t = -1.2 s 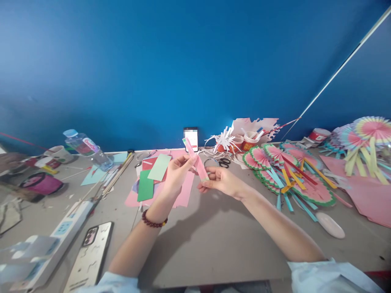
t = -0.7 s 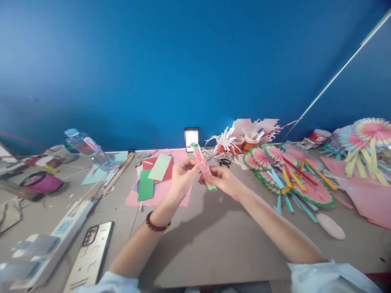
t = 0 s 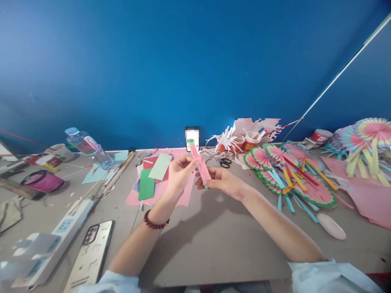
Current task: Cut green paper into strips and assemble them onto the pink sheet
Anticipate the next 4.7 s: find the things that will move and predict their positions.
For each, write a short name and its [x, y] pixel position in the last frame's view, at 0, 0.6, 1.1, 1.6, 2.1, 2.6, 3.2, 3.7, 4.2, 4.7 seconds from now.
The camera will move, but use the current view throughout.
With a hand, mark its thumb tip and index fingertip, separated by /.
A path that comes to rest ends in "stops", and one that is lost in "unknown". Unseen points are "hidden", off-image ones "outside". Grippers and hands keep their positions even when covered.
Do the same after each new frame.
pleated pink paper with green ends: [200, 164] [199, 162] [204, 167] [204, 171] [209, 177] [210, 178] [207, 174] [212, 171] [215, 173] [210, 180]
left hand: [203, 158]/[196, 168] [202, 158]/[195, 166] [207, 162]/[199, 171] [201, 158]/[192, 166] [208, 164]/[199, 171] [203, 160]/[198, 166] [202, 160]/[201, 161] [210, 172]/[216, 167] [214, 176]/[216, 169] [204, 162]/[206, 164]
right hand: [203, 182]/[196, 176] [201, 183]/[198, 181] [201, 179]/[199, 183] [199, 184]/[200, 190] [202, 173]/[197, 179] [201, 174]/[200, 185] [201, 178]/[198, 174] [209, 174]/[208, 169] [211, 168]/[210, 171] [205, 177]/[201, 172]

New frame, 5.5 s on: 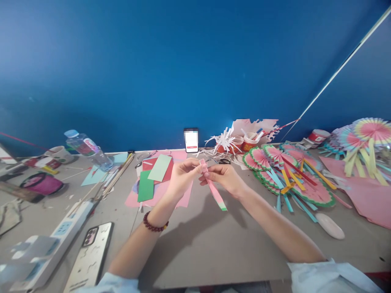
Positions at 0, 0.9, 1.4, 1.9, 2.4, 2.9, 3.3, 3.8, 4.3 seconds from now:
pleated pink paper with green ends: [211, 184] [208, 183] [205, 180] [205, 179] [206, 180] [201, 175] [202, 175] [201, 171] [200, 169]
left hand: [207, 166]/[204, 170] [202, 161]/[197, 171] [206, 164]/[200, 172] [205, 163]/[198, 173] [205, 163]/[198, 172] [201, 160]/[192, 171] [202, 160]/[192, 172] [205, 164]/[199, 172] [203, 161]/[197, 169]
right hand: [203, 175]/[201, 175] [202, 176]/[196, 178] [202, 179]/[195, 176] [202, 177]/[195, 177] [202, 175]/[195, 177] [200, 182]/[194, 181] [201, 180]/[197, 183] [202, 178]/[195, 177] [201, 179]/[196, 179]

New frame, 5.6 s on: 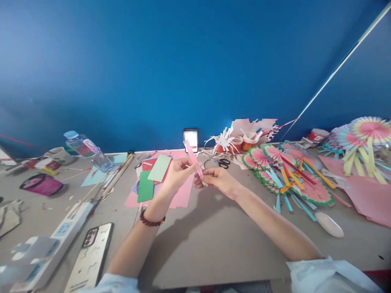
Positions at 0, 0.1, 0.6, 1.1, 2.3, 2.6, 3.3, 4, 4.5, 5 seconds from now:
pleated pink paper with green ends: [195, 162] [195, 162] [194, 161] [192, 159] [193, 163] [194, 166] [203, 177] [201, 186] stops
left hand: [204, 164]/[194, 172] [204, 164]/[194, 172] [204, 162]/[194, 171] [201, 162]/[192, 171] [202, 162]/[193, 167] [195, 168]/[190, 164] [195, 175]/[192, 178] [191, 185]/[191, 188] stops
right hand: [200, 178]/[195, 178] [200, 177]/[195, 179] [200, 178]/[194, 176] [200, 181]/[196, 181] [205, 173]/[201, 176] [209, 169]/[206, 171] [214, 179]/[213, 181] [208, 186]/[212, 187] stops

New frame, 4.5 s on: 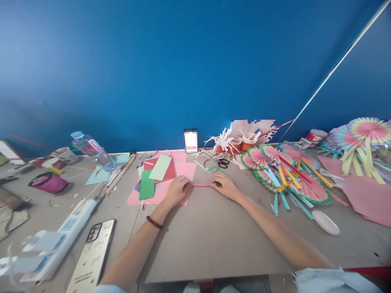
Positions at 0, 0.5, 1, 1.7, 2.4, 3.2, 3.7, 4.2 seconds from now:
pleated pink paper with green ends: [201, 185] [200, 184] [201, 185] [203, 187] [203, 188] [202, 184] [199, 186] [204, 193]
left hand: [190, 184]/[190, 187] [188, 184]/[190, 187] [188, 184]/[190, 187] [198, 188]/[198, 189] [201, 187]/[201, 191] [189, 183]/[193, 173] [195, 181]/[190, 172] unknown
right hand: [209, 185]/[211, 186] [210, 183]/[212, 185] [210, 182]/[212, 186] [206, 188]/[206, 187] [203, 188]/[204, 191] [203, 191]/[203, 183] stops

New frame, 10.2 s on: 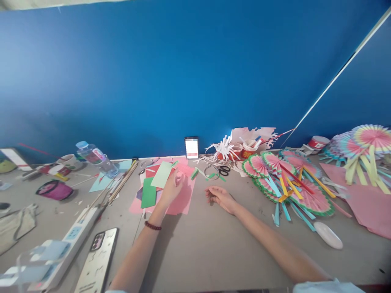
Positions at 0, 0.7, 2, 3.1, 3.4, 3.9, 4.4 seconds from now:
flat pink paper sheet: [178, 191] [178, 191] [181, 184] [205, 192] [210, 205] [211, 203] [214, 202]
right hand: [209, 189]/[205, 192] [185, 218]/[184, 196] [199, 186]/[192, 187] [226, 198]/[228, 193] [232, 206]/[228, 197] [220, 202]/[216, 198] [216, 180]/[217, 178]

